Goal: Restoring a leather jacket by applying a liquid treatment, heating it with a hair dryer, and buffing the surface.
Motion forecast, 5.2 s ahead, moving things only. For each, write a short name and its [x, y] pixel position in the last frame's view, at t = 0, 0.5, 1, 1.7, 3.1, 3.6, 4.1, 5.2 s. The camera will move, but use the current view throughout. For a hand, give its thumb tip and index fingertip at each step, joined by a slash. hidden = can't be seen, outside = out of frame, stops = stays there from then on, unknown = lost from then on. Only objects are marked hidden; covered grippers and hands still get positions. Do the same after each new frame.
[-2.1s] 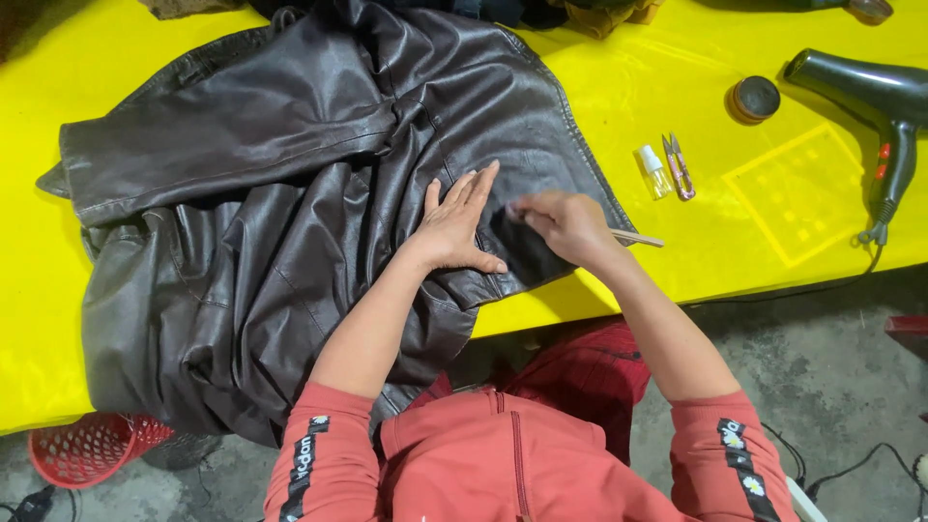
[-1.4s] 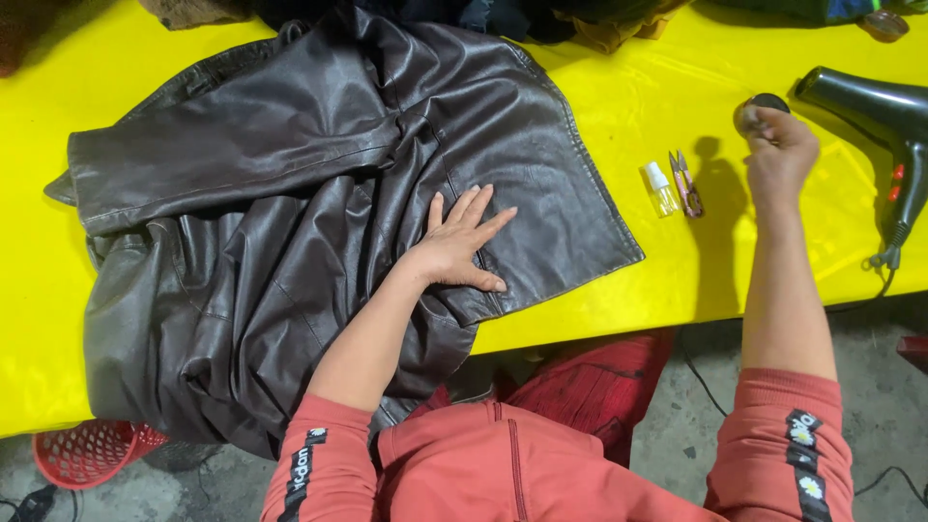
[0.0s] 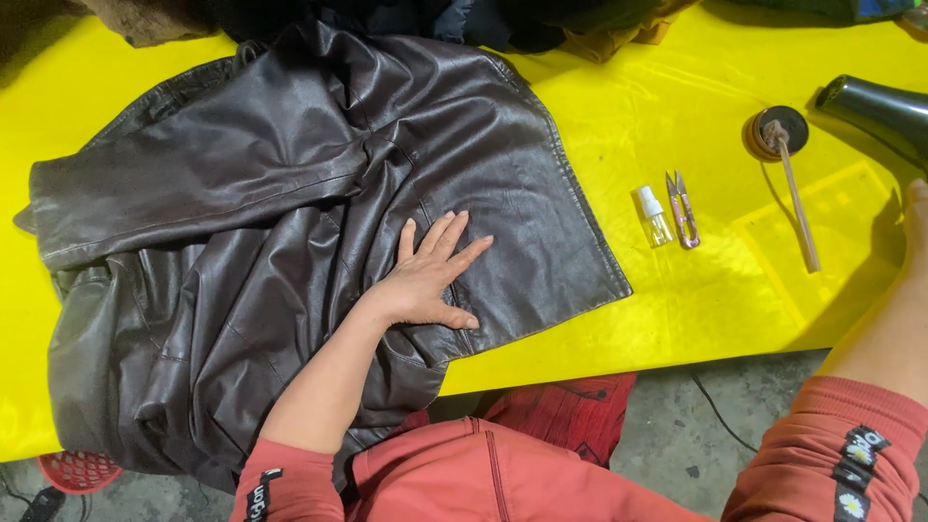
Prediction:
dark brown leather jacket: [312, 249] [312, 249] [312, 249] [312, 249] [312, 249] [312, 249] [312, 249] [344, 262]
black hair dryer: [887, 116] [886, 123] [886, 128] [758, 175] outside [912, 100] [861, 100] [861, 100]
left hand: [482, 332]/[488, 238] [482, 333]/[488, 239] [475, 330]/[485, 238] [475, 340]/[492, 254] [478, 339]/[496, 253] [492, 346]/[499, 250] [492, 346]/[500, 253] [422, 280]/[408, 207]

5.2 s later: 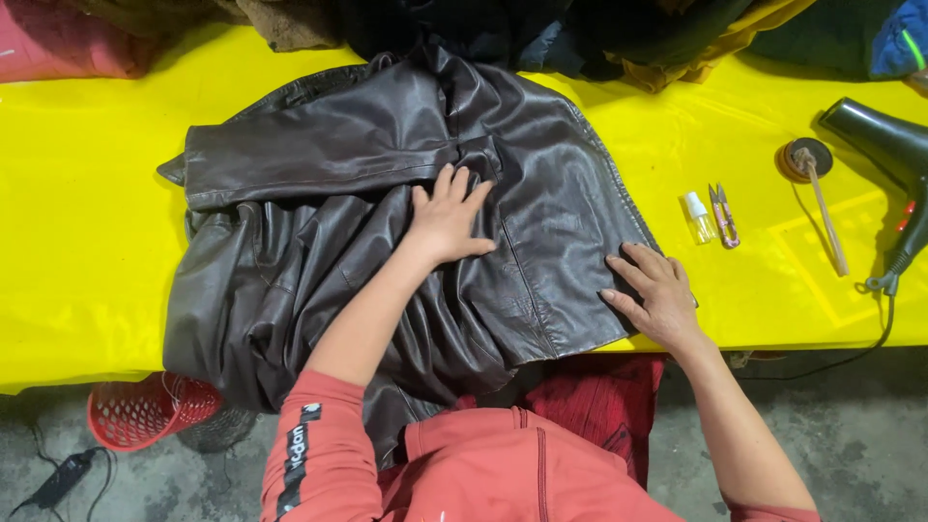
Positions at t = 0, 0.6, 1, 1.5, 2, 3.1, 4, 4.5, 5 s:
dark brown leather jacket: [413, 239] [404, 242] [403, 236] [413, 242] [384, 234] [394, 231] [387, 231] [394, 226] [390, 233]
left hand: [493, 248]/[486, 186] [465, 271]/[455, 199] [469, 271]/[458, 199] [516, 319]/[515, 259] [477, 299]/[486, 281] [518, 291]/[516, 286] [543, 245]/[520, 238] [572, 259]/[570, 242] [550, 197]/[551, 207]
right hand: [606, 294]/[609, 261] [618, 282]/[630, 248] [627, 274]/[649, 242] [667, 252]/[658, 228] [591, 149]/[590, 141] [555, 211]/[568, 172] [622, 156]/[611, 166] [623, 156]/[613, 175] [569, 192]/[582, 185]

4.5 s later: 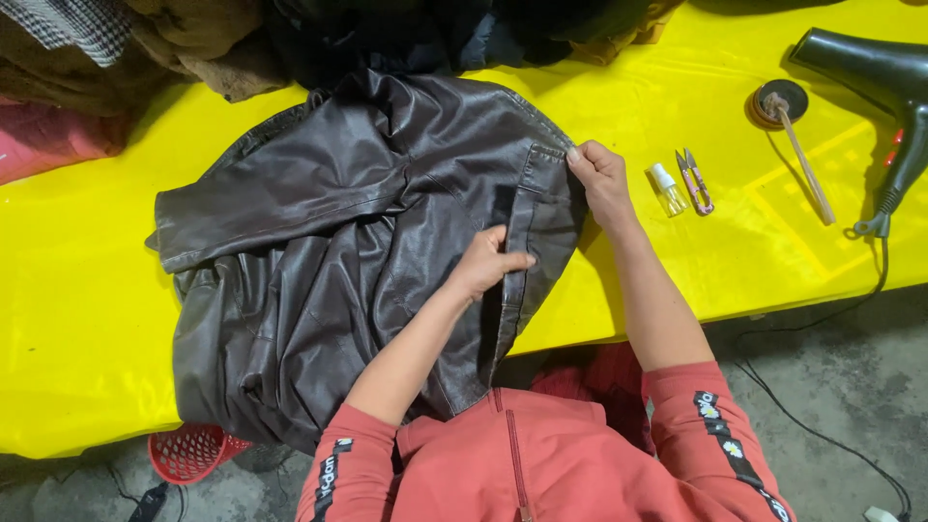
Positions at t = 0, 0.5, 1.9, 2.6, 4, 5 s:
dark brown leather jacket: [370, 254] [370, 258] [359, 246] stops
left hand: [536, 262]/[533, 245] [510, 201]/[514, 209] [505, 205]/[506, 199] [508, 219]/[501, 189] [507, 201]/[504, 221] [501, 206]/[496, 237]
right hand: [574, 147]/[568, 167] [521, 197]/[533, 188] [509, 229]/[519, 191] [525, 222]/[530, 192] [522, 209]/[526, 193] [526, 212]/[527, 216]

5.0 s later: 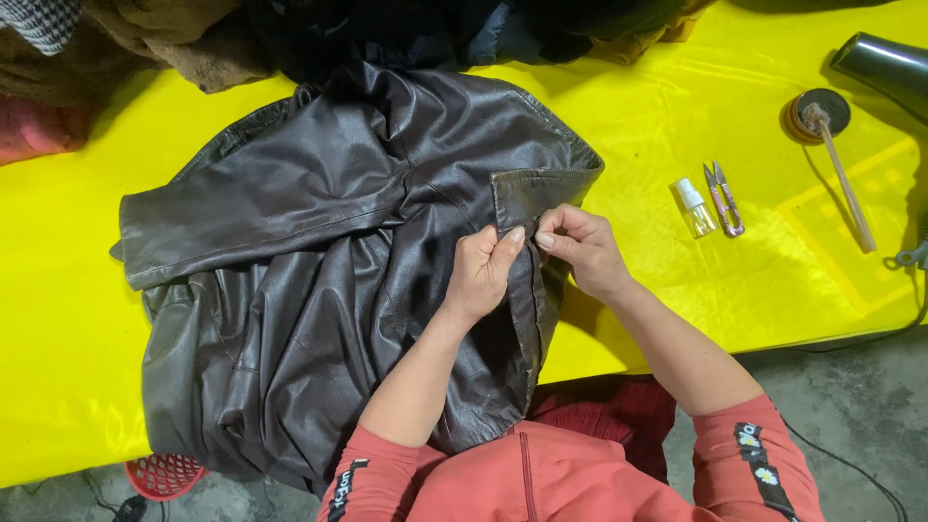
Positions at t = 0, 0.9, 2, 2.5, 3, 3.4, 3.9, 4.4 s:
left hand: [516, 232]/[509, 266] [532, 239]/[521, 256] [529, 242]/[528, 248] [522, 238]/[522, 247] [525, 253]/[523, 256] [532, 260]/[523, 262] [535, 285]/[537, 272] [519, 254]/[522, 241]
right hand: [543, 237]/[543, 241] [542, 242]/[540, 249] [520, 284]/[533, 266] [536, 251]/[541, 253] [524, 294]/[533, 289] [534, 271]/[540, 276] [530, 286]/[537, 276] [531, 287]/[532, 290]

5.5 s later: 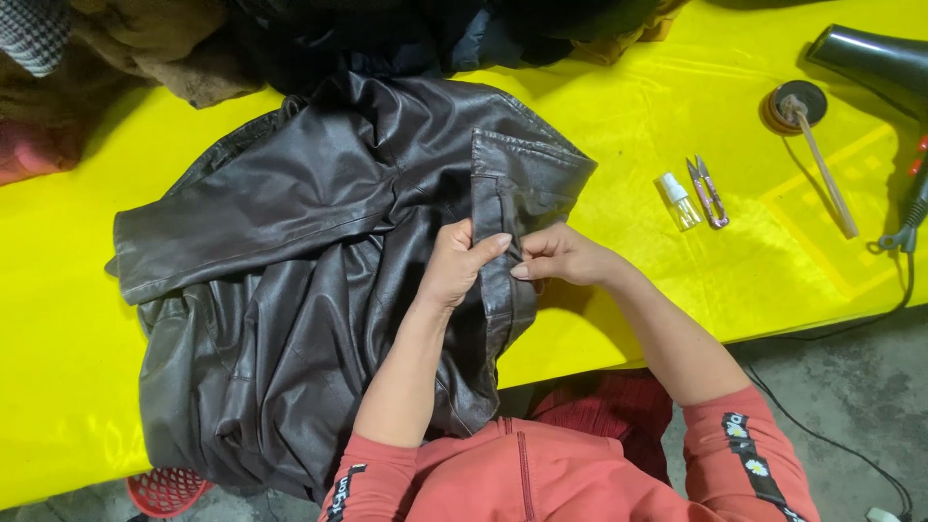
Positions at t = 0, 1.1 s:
thread snips: [706, 193] [704, 172]
right hand: [515, 271]/[527, 280] [694, 182]/[703, 176]

